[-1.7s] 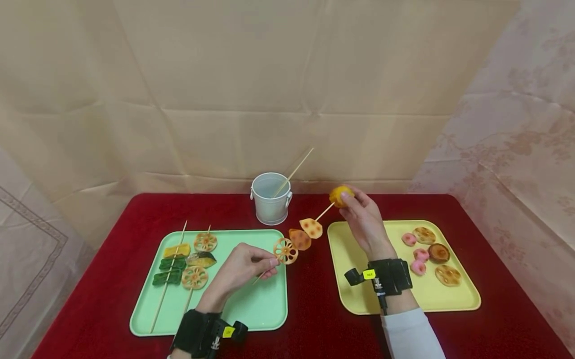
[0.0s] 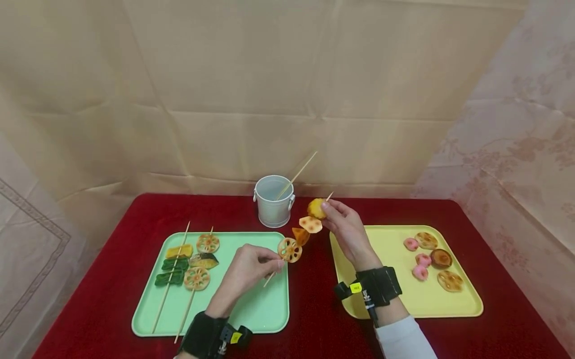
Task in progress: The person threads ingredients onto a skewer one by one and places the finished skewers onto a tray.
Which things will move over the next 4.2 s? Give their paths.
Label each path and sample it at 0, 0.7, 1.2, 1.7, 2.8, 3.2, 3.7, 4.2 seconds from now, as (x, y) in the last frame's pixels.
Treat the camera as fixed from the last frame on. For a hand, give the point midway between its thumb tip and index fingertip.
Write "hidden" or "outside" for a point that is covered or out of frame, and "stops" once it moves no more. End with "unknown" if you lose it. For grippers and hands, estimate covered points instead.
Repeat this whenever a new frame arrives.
bamboo skewer with lotus root and orange slices: (300, 236) (298, 231) (290, 234) (255, 240) (227, 268) (231, 272) stops
round yellow potato: (317, 208) (313, 202) (304, 205) (268, 211) (238, 240) (242, 242) (239, 243) (237, 243)
left hand: (284, 264) (286, 259) (277, 262) (243, 274) (218, 301) (220, 306) (212, 311) (215, 310)
right hand: (323, 202) (316, 207) (310, 209) (316, 205) (316, 205) (313, 208) stops

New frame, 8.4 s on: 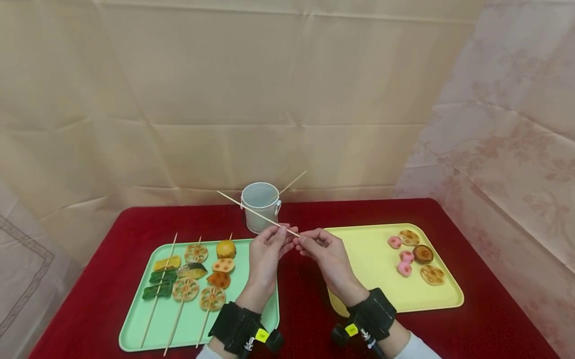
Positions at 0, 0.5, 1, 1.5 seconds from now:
thin bamboo skewer: (265, 218) (265, 222) (261, 232) (261, 235)
left hand: (287, 226) (273, 236) (266, 250) (263, 252)
right hand: (301, 237) (348, 221) (391, 235) (393, 242)

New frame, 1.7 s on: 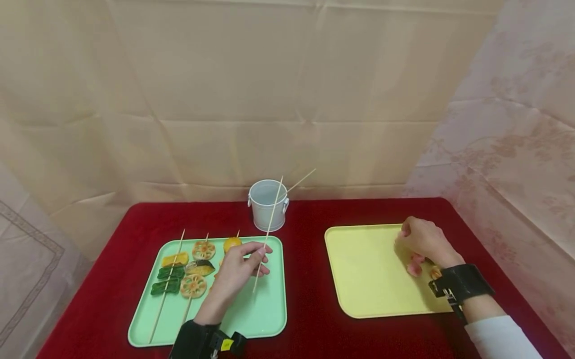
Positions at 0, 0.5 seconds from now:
right hand: (401, 238) (372, 218)

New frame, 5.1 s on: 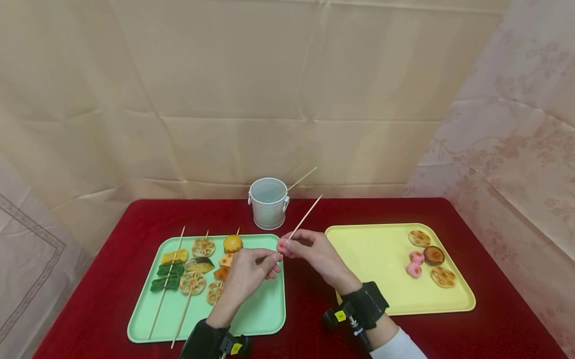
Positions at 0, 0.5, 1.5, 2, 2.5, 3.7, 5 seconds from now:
small pink meatball: (417, 257) (417, 257) (415, 258) (411, 255) (411, 253) (349, 209) (334, 206)
right hand: (283, 241) (310, 224) (409, 247) (408, 254) (413, 258) (342, 209) (334, 200)

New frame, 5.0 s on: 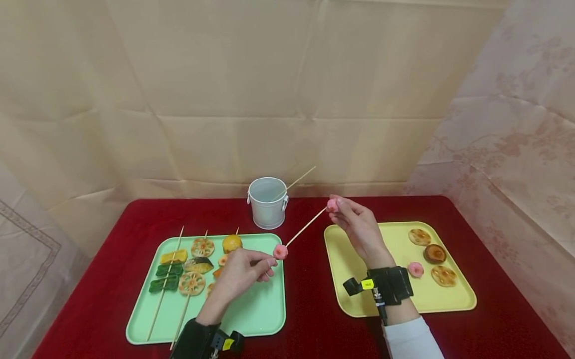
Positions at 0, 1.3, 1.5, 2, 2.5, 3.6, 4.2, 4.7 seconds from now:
small pink meatball: (333, 205) (312, 216) (307, 221) (296, 231) (291, 236) stops
right hand: (334, 199) (312, 213) (307, 217) (296, 228) (291, 232) (378, 227) (407, 255) (408, 266)

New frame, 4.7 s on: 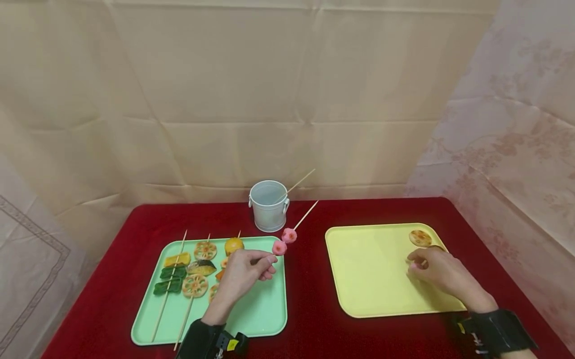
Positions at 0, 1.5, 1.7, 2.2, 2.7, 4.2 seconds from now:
small pink meatball: (414, 267) (372, 235) (361, 230) (335, 213) (325, 211) (323, 211)
right hand: (409, 267) (366, 235) (356, 229) (332, 210) (324, 208) (322, 208)

